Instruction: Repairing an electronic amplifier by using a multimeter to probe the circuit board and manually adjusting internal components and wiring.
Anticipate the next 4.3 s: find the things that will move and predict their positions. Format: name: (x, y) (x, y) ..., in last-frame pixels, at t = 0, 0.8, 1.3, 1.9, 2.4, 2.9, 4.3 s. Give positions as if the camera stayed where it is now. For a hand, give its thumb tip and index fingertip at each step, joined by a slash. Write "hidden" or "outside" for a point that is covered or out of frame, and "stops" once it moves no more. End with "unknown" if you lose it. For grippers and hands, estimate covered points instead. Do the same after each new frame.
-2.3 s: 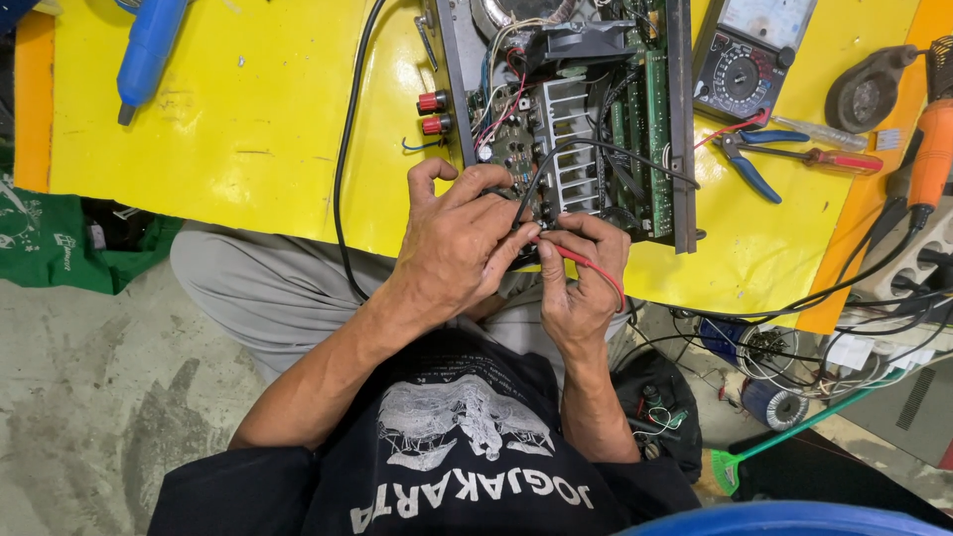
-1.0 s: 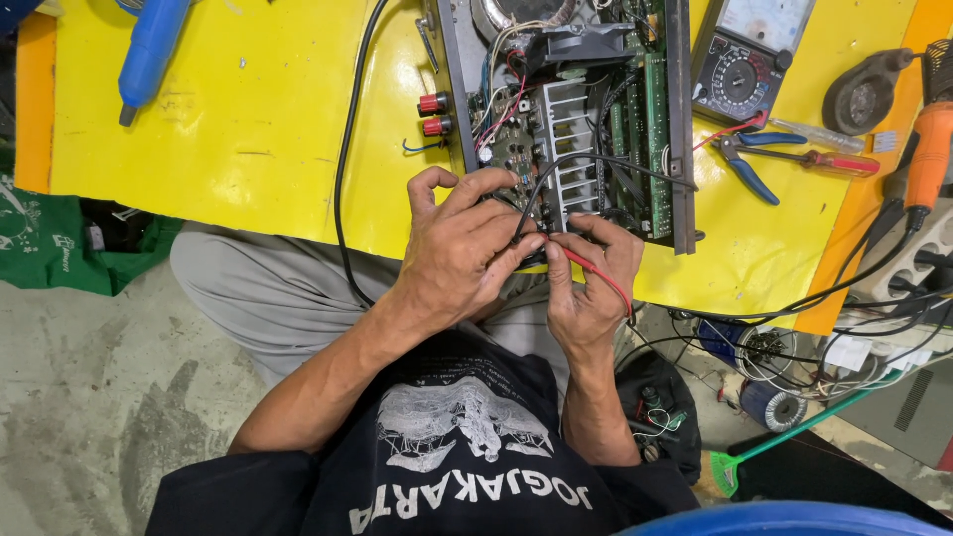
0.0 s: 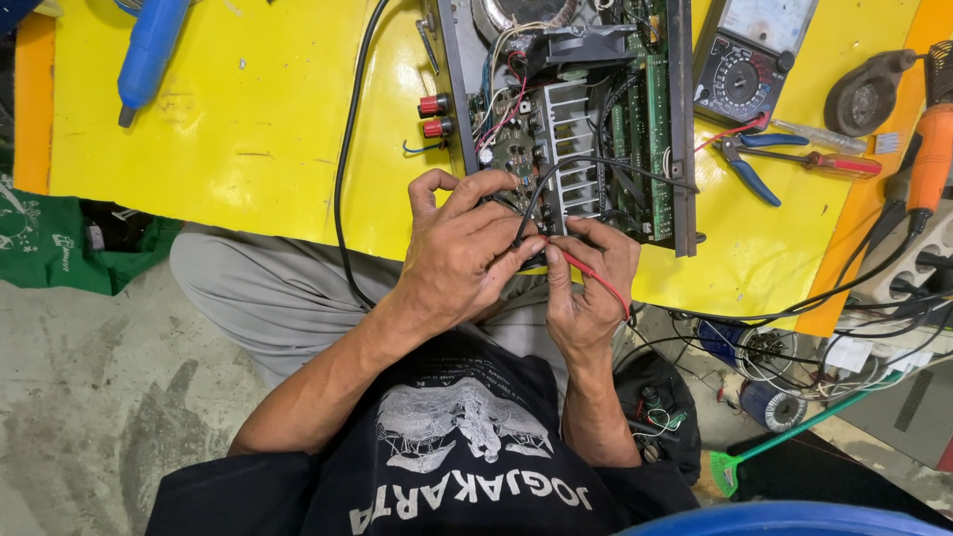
red multimeter probe: (572, 261) (572, 261) (574, 260) (563, 263) (567, 262) (562, 260) (566, 232)
black multimeter probe: (523, 225) (523, 225) (525, 226) (523, 232) (523, 232) (522, 231) (501, 156)
left hand: (541, 238)/(532, 238) (542, 238)/(534, 237) (541, 237)/(537, 236) (531, 235)/(529, 229) (531, 236)/(531, 228) (531, 233)/(529, 228) (529, 160)/(514, 146)
right hand: (552, 245)/(554, 239) (552, 245)/(553, 238) (554, 246)/(555, 239) (546, 250)/(553, 243) (550, 247)/(557, 242) (547, 247)/(553, 242) (559, 238)/(570, 222)

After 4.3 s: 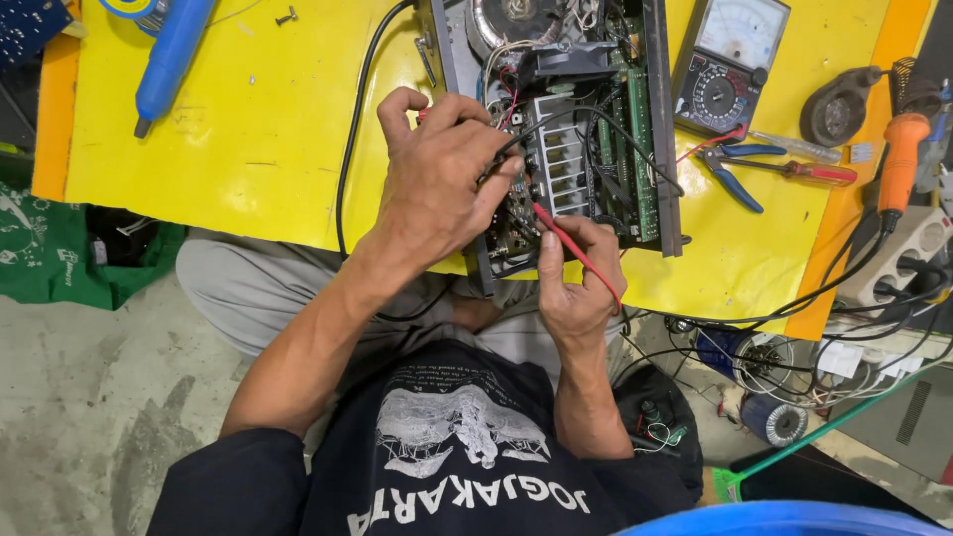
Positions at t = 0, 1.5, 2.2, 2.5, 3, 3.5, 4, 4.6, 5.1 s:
red multimeter probe: (557, 231) (535, 204) (534, 204) (538, 205) (537, 203) (536, 202) (537, 203) (539, 206) (544, 173)
black multimeter probe: (494, 158) (498, 153) (499, 154) (501, 151) (503, 155) (502, 155) (502, 155) (492, 128) (509, 135)
left hand: (520, 162)/(507, 148) (512, 161)/(510, 158) (510, 161)/(508, 158) (513, 160)/(510, 159) (513, 163)/(511, 161) (513, 164)/(511, 162) (510, 164)/(511, 162) (510, 138)/(505, 124) (517, 140)/(515, 137)
right hand: (551, 236)/(561, 221) (526, 198)/(532, 188) (527, 198)/(531, 189) (530, 199)/(535, 191) (529, 199)/(534, 191) (529, 198)/(534, 190) (530, 198)/(535, 192) (532, 207)/(539, 195) (530, 165)/(534, 161)

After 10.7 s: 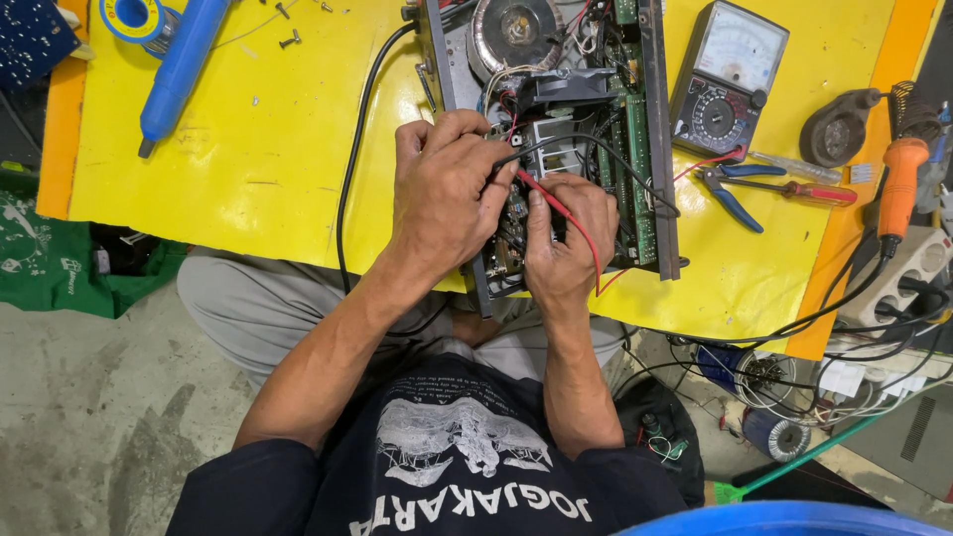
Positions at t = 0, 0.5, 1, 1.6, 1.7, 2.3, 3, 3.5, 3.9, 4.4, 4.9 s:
red multimeter probe: (543, 194) (541, 201) (540, 200) (539, 197) (539, 196) (542, 197) (565, 267) (558, 252) (557, 256) (547, 256) (545, 252)
black multimeter probe: (503, 161) (505, 162) (503, 163) (504, 163) (504, 163) (504, 159) (517, 216) (503, 187) (514, 188) (512, 204) (515, 205)
left hand: (511, 163)/(514, 160) (513, 166)/(514, 162) (509, 167)/(512, 160) (509, 167)/(511, 161) (508, 167)/(512, 161) (515, 164)/(515, 160) (540, 243)/(543, 230) (511, 209)/(515, 193) (513, 213)/(519, 191) (520, 218)/(523, 201) (516, 218)/(524, 205)
right hand: (535, 189)/(539, 189) (526, 192)/(530, 186) (527, 189)/(531, 184) (526, 189)/(532, 186) (526, 189)/(532, 186) (532, 192)/(539, 186) (542, 251)/(543, 230) (553, 258)/(563, 248) (548, 261)/(557, 254) (540, 250)/(546, 245) (538, 249)/(544, 241)

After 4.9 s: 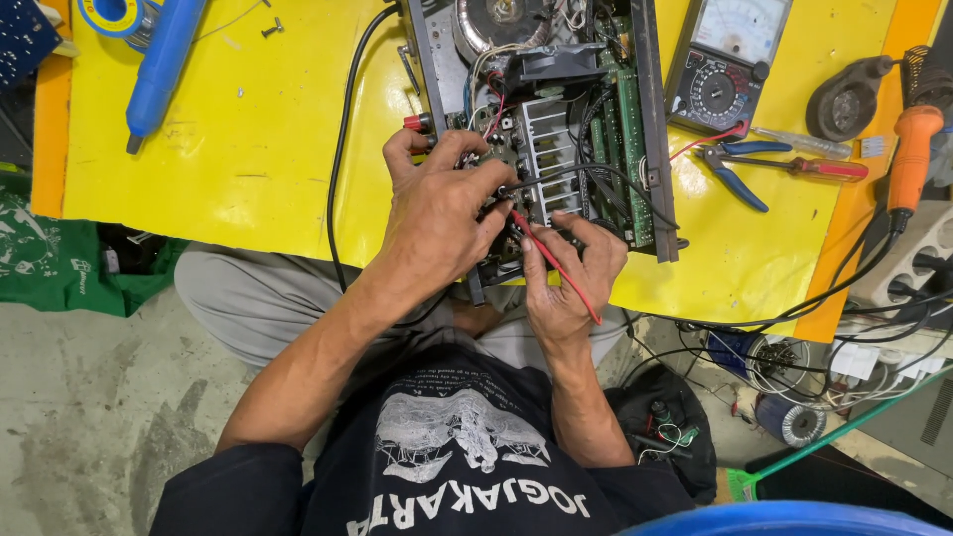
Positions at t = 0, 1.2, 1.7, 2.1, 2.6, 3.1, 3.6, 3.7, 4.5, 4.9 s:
red multimeter probe: (535, 238) (539, 255) (581, 253) (721, 252) (698, 215) (735, 205) (698, 169) (684, 181) (659, 178) (650, 175)
black multimeter probe: (503, 191) (491, 195) (490, 183) (517, 173) (545, 236) (545, 204) (532, 210) (537, 193) (567, 126) (561, 129)
left hand: (504, 204)/(512, 191) (509, 201)/(511, 189) (503, 205)/(497, 180) (538, 186)/(538, 168) (554, 249)/(555, 230) (566, 198)/(584, 178) (547, 202)/(567, 185) (547, 187)/(569, 169) (579, 130)/(604, 98) (578, 129)/(601, 100)
right hand: (528, 235)/(533, 227) (532, 265)/(538, 252) (571, 266)/(574, 246) (669, 266)/(726, 254) (652, 222)/(695, 202) (685, 224)/(725, 200) (671, 173)/(682, 147) (673, 181)/(683, 148) (650, 179)/(661, 160) (634, 171)/(646, 151)

